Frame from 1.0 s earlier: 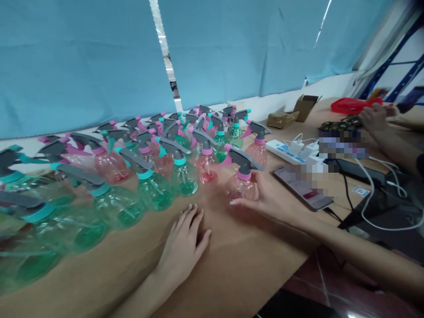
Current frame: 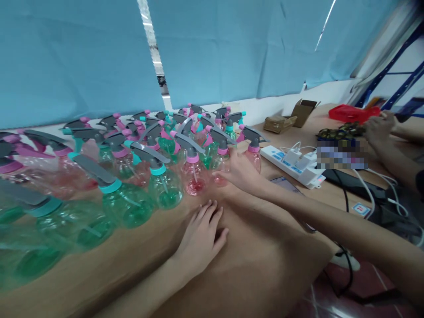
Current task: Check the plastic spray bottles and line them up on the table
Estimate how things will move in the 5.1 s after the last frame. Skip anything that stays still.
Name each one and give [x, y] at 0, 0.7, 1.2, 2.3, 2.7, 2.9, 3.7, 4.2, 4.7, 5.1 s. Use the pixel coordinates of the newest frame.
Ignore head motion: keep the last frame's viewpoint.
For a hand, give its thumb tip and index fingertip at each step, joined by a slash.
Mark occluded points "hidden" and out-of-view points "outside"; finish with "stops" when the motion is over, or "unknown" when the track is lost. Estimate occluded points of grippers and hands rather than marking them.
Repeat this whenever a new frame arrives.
pink spray bottle with grey trigger head: [252, 155] [252, 155] [255, 163] [176, 264] [147, 278] [144, 276] [146, 245] stops
left hand: [225, 228]/[223, 210] [228, 223]/[225, 207] [226, 222]/[225, 205] [182, 304]/[168, 242] outside/[143, 260] [152, 316]/[140, 257] [158, 275]/[149, 241] [157, 274]/[151, 244] stops
right hand: [215, 171]/[223, 151] [267, 173]/[272, 167] [249, 165]/[256, 159] [106, 315]/[128, 261] outside/[62, 282] outside/[49, 282] [98, 242]/[99, 231] [98, 235]/[112, 232] [98, 238]/[106, 227] [101, 239]/[100, 223]

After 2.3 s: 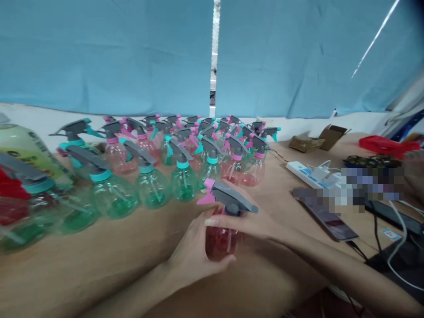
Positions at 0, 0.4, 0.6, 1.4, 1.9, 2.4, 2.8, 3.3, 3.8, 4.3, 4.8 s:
pink spray bottle with grey trigger head: [223, 225] [205, 227] [202, 225] [207, 203] stops
left hand: [227, 255]/[220, 207] [207, 257]/[204, 214] [206, 255]/[201, 213] [203, 235]/[197, 209] [201, 235]/[196, 213] stops
right hand: [207, 222]/[208, 204] [181, 217]/[180, 201] [178, 213]/[175, 198] [192, 187]/[189, 182] [194, 182]/[195, 185] [194, 184]/[192, 181] [194, 186]/[190, 177] [195, 186]/[189, 178] [195, 186]/[191, 179] stops

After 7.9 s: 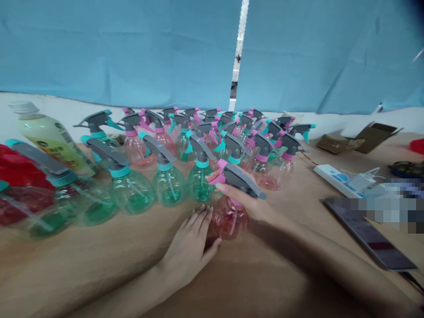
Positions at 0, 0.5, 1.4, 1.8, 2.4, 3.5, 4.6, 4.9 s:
right hand: [218, 189]/[215, 182] [218, 189]/[217, 184] [218, 184]/[220, 187] [218, 187]/[212, 180] [219, 188]/[216, 183] [218, 189]/[214, 179] [220, 187]/[222, 189] [219, 186]/[218, 186]

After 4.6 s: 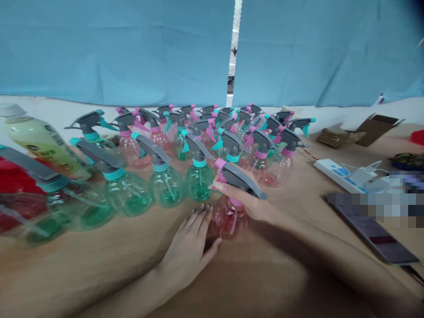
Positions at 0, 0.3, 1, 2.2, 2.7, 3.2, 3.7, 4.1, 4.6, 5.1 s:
pink spray bottle with grey trigger head: [232, 206] [232, 205] [232, 205] [231, 205] [232, 206] [232, 206] [231, 204] [232, 200] [267, 200] [306, 183]
left hand: [218, 237]/[212, 214] [218, 237]/[213, 214] [218, 237]/[213, 214] [219, 237]/[214, 214] [218, 236]/[215, 215] [218, 237]/[213, 215] [218, 236]/[214, 214] [218, 236]/[215, 215] [218, 235]/[214, 211] [246, 228]/[243, 209]
right hand: [218, 187]/[220, 189] [217, 187]/[216, 186] [218, 190]/[211, 181] [216, 189]/[211, 181] [219, 186]/[216, 188] [216, 191]/[211, 182] [212, 195]/[211, 173] [217, 212]/[218, 201] [265, 218]/[269, 205] [321, 189]/[326, 184]

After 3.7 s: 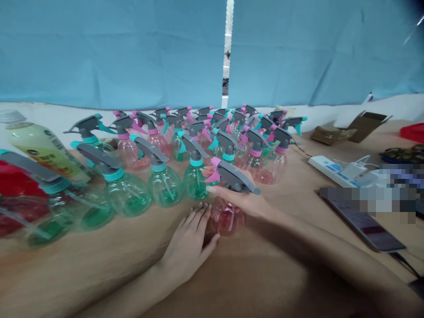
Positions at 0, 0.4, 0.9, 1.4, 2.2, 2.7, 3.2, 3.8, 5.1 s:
pink spray bottle with grey trigger head: [229, 202] [230, 200] [266, 198] [307, 179] [294, 157] stops
green spray bottle with grey trigger head: [19, 219] [19, 219] [19, 219] [19, 219] [19, 219] [19, 219] [19, 219] [19, 219] outside
left hand: [216, 233]/[212, 211] [216, 233]/[213, 213] [216, 232]/[212, 209] [243, 224]/[240, 206] [294, 209]/[292, 196] [285, 212]/[283, 200] [207, 247]/[208, 230] outside [11, 263]/outside
right hand: [208, 191]/[207, 171] [214, 208]/[214, 198] [260, 212]/[264, 201] [312, 183]/[317, 179] [296, 156]/[300, 146] [315, 176]/[324, 155] [206, 229]/[202, 211] [45, 281]/[40, 261] [56, 278]/[58, 236]

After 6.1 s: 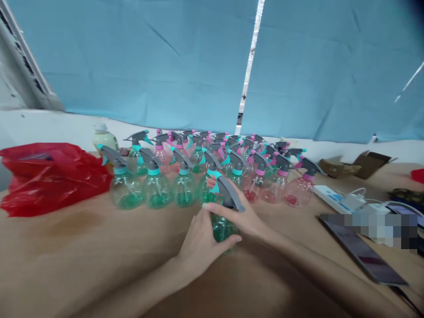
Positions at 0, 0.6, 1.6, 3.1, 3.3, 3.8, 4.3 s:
green spray bottle with grey trigger head: [225, 217] [235, 212] [235, 206] stops
left hand: [237, 236]/[221, 208] [216, 237]/[215, 210] [215, 242]/[215, 219] [215, 241]/[216, 219] unknown
right hand: [207, 207]/[210, 179] [226, 197]/[220, 189] [227, 189]/[235, 202] [227, 194]/[222, 188] stops

